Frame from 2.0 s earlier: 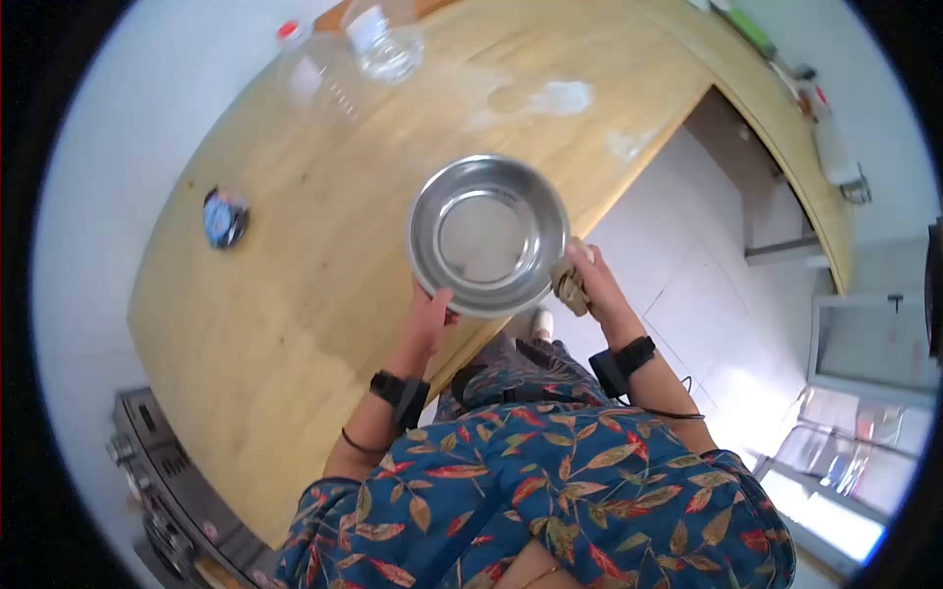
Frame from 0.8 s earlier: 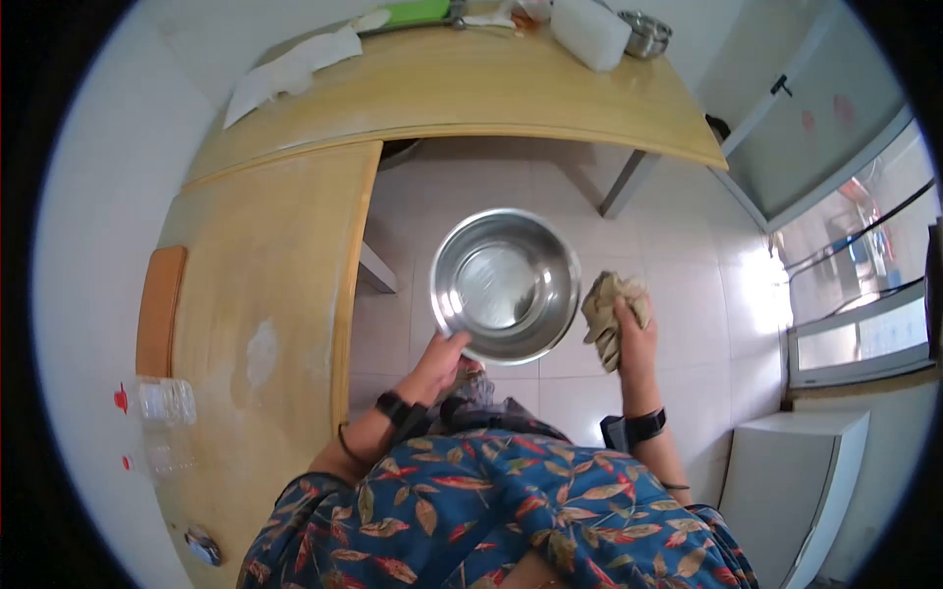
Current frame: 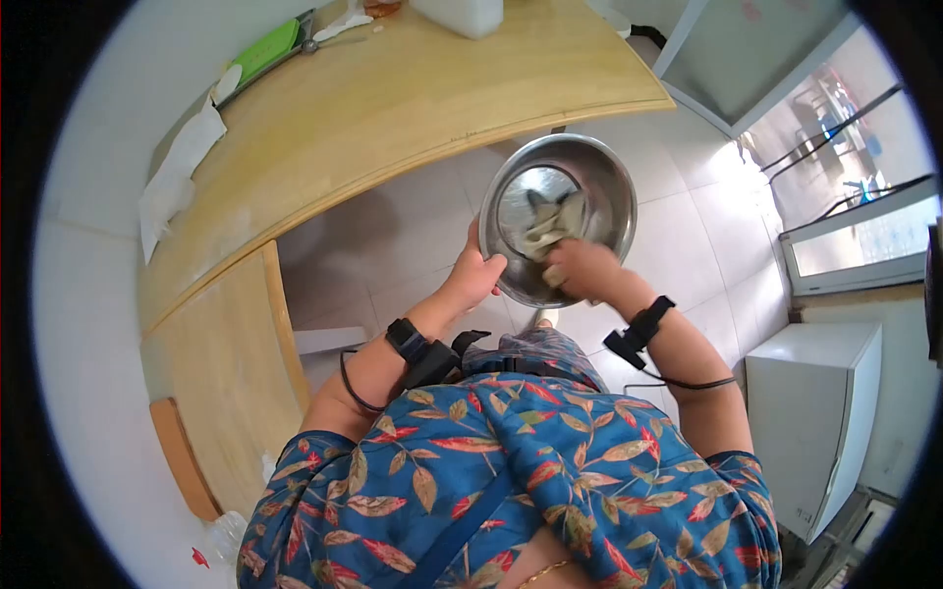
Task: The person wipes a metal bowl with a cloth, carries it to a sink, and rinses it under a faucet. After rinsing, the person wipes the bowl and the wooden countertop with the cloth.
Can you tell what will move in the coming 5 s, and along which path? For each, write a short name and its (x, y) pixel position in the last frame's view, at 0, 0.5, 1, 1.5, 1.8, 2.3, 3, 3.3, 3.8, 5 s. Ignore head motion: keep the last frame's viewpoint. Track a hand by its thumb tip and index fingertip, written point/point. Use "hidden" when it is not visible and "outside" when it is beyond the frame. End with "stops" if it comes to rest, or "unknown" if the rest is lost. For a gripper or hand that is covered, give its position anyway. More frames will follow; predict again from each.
stainless steel bowl: (557, 219) (560, 105) (558, 56) (554, 53) (551, 55) (552, 54) (551, 52) (552, 54) (552, 53) (565, 8)
beige cloth: (556, 228) (670, 96) (653, 45) (614, 23) (601, 14) stops
left hand: (501, 257)/(487, 212) (531, 135)/(516, 124) (532, 76)/(532, 76) (536, 70)/(538, 72) (539, 72)/(543, 77) (516, 67)/(504, 68) (512, 67)/(502, 68) (517, 71)/(510, 74) (514, 62)/(508, 66) (545, 14)/(537, 19)
right hand: (563, 278)/(556, 267) (688, 110)/(687, 100) (659, 57)/(660, 47) (614, 44)/(607, 25) (608, 37)/(602, 27) (589, 44)/(595, 44) (587, 40)/(591, 38) (586, 41)/(590, 38) (585, 43)/(590, 40) (571, 18)/(566, 20)

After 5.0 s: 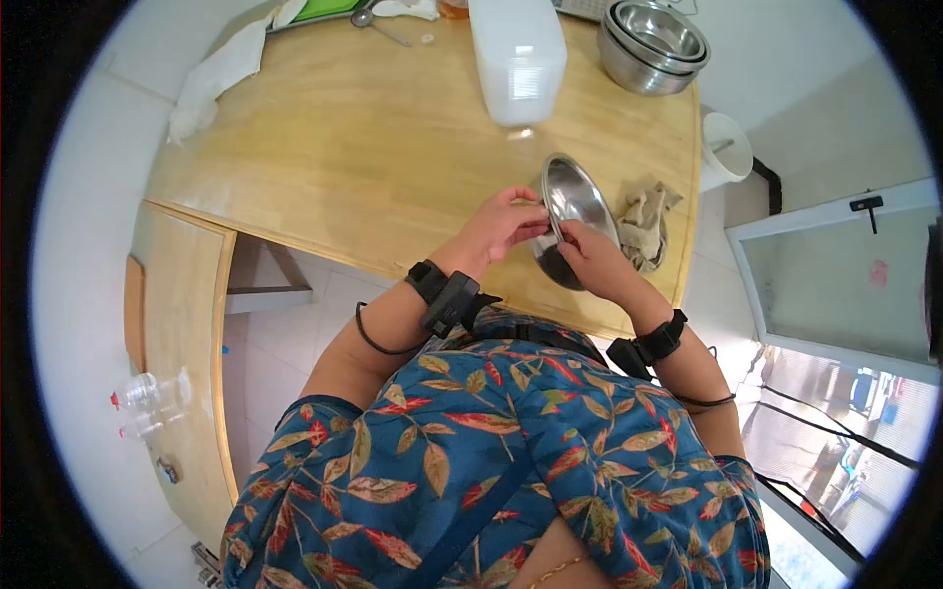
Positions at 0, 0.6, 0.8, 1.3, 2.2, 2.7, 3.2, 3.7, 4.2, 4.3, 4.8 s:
stainless steel bowl: (581, 211) (562, 207) (566, 207) (585, 216) (579, 212) (575, 202) (584, 224) (585, 226) (569, 213) (568, 209) (577, 181)
stainless steel bowl: (557, 262) (554, 254) (563, 252) (583, 255) (578, 248) (573, 248) (579, 258) (580, 263) (569, 241) (567, 235) (562, 223)
left hand: (542, 207)/(536, 199) (550, 199)/(542, 191) (556, 201)/(558, 194) (569, 219)/(581, 206) (561, 216)/(566, 196) (555, 220)/(561, 207) (562, 223)/(567, 213) (565, 234)/(570, 214) (555, 196)/(561, 177) (548, 199)/(557, 184) (536, 217)/(540, 211)
right hand: (562, 244)/(560, 236) (568, 226)/(563, 223) (576, 214)/(569, 211) (593, 204)/(583, 208) (577, 196)/(571, 202) (580, 218)/(574, 206) (582, 219)/(579, 208) (583, 213)/(576, 208) (577, 201)/(569, 197) (573, 200)/(566, 196) (564, 206)/(567, 198)

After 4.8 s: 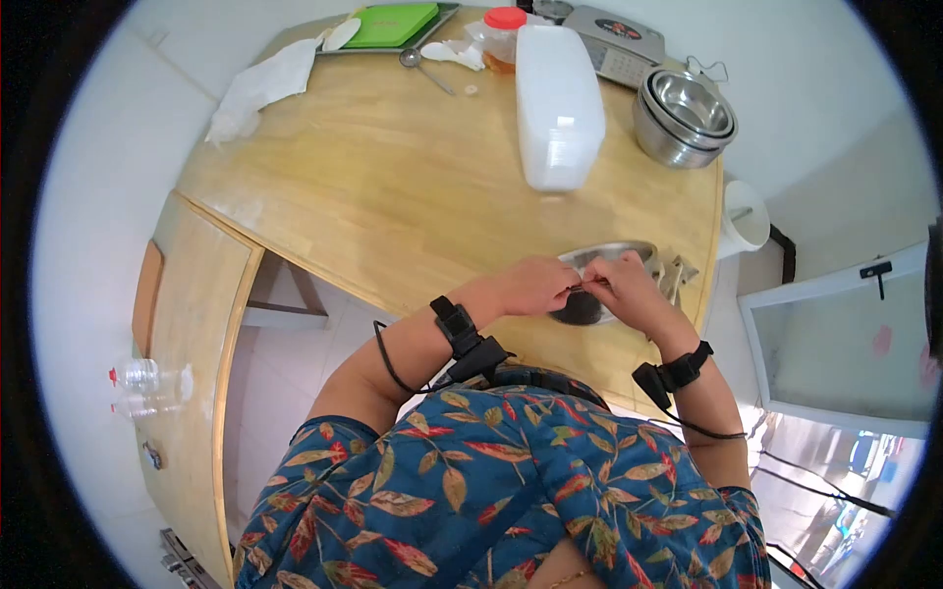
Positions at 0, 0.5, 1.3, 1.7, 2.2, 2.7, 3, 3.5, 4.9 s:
stainless steel bowl: (604, 265) (591, 252) (531, 238) (509, 232) (409, 203) (323, 190) (315, 185) (311, 186) (374, 203)
stainless steel bowl: (586, 303) (593, 293) (558, 272) (535, 259) (432, 222) hidden hidden hidden (399, 226)
left hand: (563, 295)/(567, 289) (574, 302)/(571, 291) (544, 290)/(535, 278) (509, 274)/(504, 263) (408, 239)/(404, 232) (339, 228)/(336, 221) (322, 230)/(319, 220) (314, 227)/(311, 221) (375, 230)/(373, 224)
right hand: (590, 288)/(594, 281) (601, 276)/(612, 273) (559, 249)/(556, 252) (536, 241)/(535, 241) (504, 211)/(503, 208) (452, 118)/(463, 112) (443, 100)/(451, 91) (433, 101)/(440, 86) (454, 220)/(440, 203)

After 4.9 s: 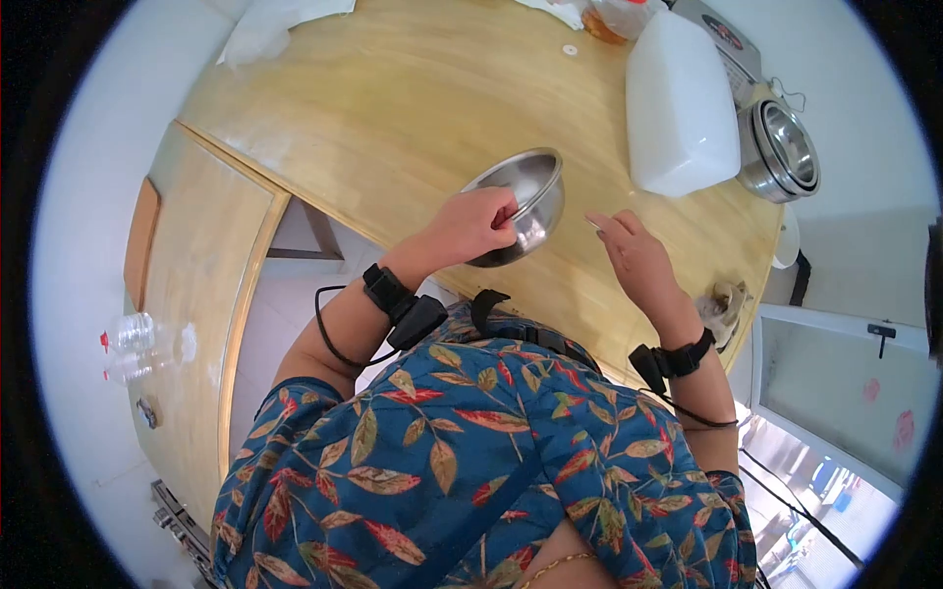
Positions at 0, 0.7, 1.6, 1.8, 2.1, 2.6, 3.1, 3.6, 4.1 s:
stainless steel bowl: (511, 194) (481, 196) (457, 193) (459, 194) (455, 190) (466, 178) (451, 153) (468, 154) (550, 223)
stainless steel bowl: (530, 224) (521, 231) (507, 235) (509, 233) (492, 233) stops
slotted metal ladle: hidden (670, 202) (641, 250) (630, 280) (637, 267) (600, 220) (590, 205) (606, 224) (606, 224)
left hand: (511, 230)/(505, 219) (500, 230)/(497, 220) (490, 226)/(487, 222) (490, 231)/(486, 227) (473, 219)/(470, 212) (451, 189)/(447, 186) (408, 141)/(412, 147) (385, 126)/(394, 139) (467, 163)/(483, 173)
right hand: (612, 241)/(598, 216) (570, 214)/(540, 191) (555, 226)/(529, 197) (565, 241)/(543, 211) (599, 249)/(586, 230) (584, 274)/(582, 262) (596, 285)/(590, 273) (691, 303)/(719, 291) (720, 325)/(728, 320)

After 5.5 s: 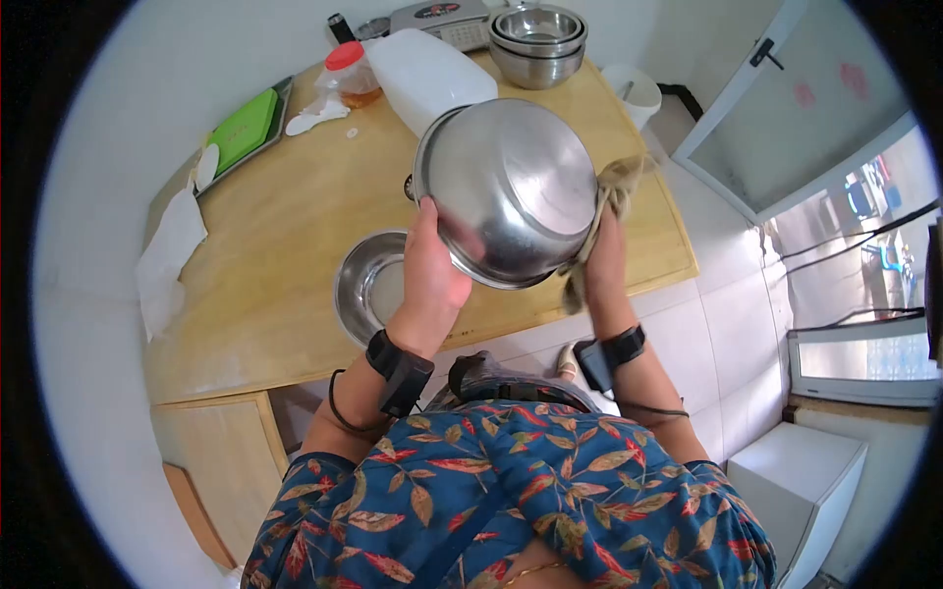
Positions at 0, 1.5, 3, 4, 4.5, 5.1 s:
stainless steel bowl: (505, 191) (602, 169) (544, 11) hidden hidden hidden
stainless steel bowl: (386, 290) (386, 290) (390, 296) (523, 256) (662, 352) (742, 437)
beige cloth: (607, 209) (668, 257) (579, 51) (665, 389) (685, 516) (675, 556)
left hand: (426, 203)/(449, 207) (606, 248)/(612, 243) (415, 335)/(418, 333) (471, 301)/(464, 273) (624, 378)/(628, 361) (737, 430)/(745, 421)
right hand: (601, 205)/(586, 194) (665, 215)/(650, 207) (587, 20)/(578, 32) (685, 376)/(681, 368) (695, 506)/(695, 493) (663, 561)/(665, 560)

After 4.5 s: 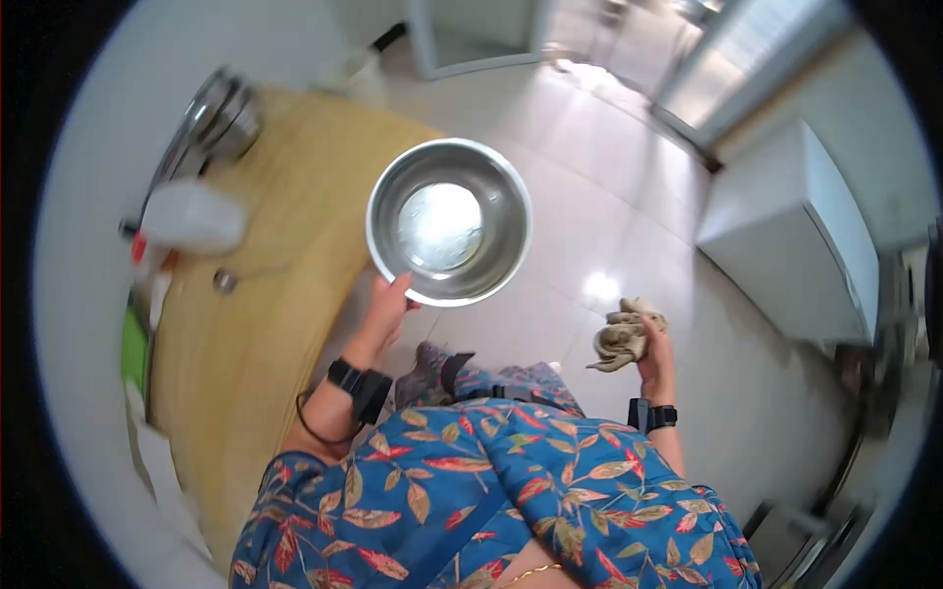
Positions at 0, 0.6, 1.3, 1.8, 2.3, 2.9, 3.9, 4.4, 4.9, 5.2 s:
stainless steel bowl: (449, 222) (679, 216) (780, 299) (829, 330) (856, 358) (869, 380) (881, 397) (887, 404) stops
beige cloth: (625, 336) (690, 379) (695, 431) (769, 449) (790, 458) (817, 470) (829, 465) (855, 456) stops
left hand: (411, 273)/(408, 257) (630, 216)/(634, 202) (759, 281)/(763, 276) (813, 318)/(813, 311) (847, 347)/(847, 343) (861, 374)/(860, 367) (877, 390)/(877, 386) (883, 397)/(883, 393) (889, 400)/(889, 396) (891, 400)/(891, 396)
right hand: (643, 317)/(633, 305) (703, 386)/(706, 383) (699, 452)/(702, 442) (777, 463)/(776, 452) (795, 474)/(793, 466) (820, 480)/(819, 474) (830, 472)/(830, 470) (857, 462)/(855, 459) stops

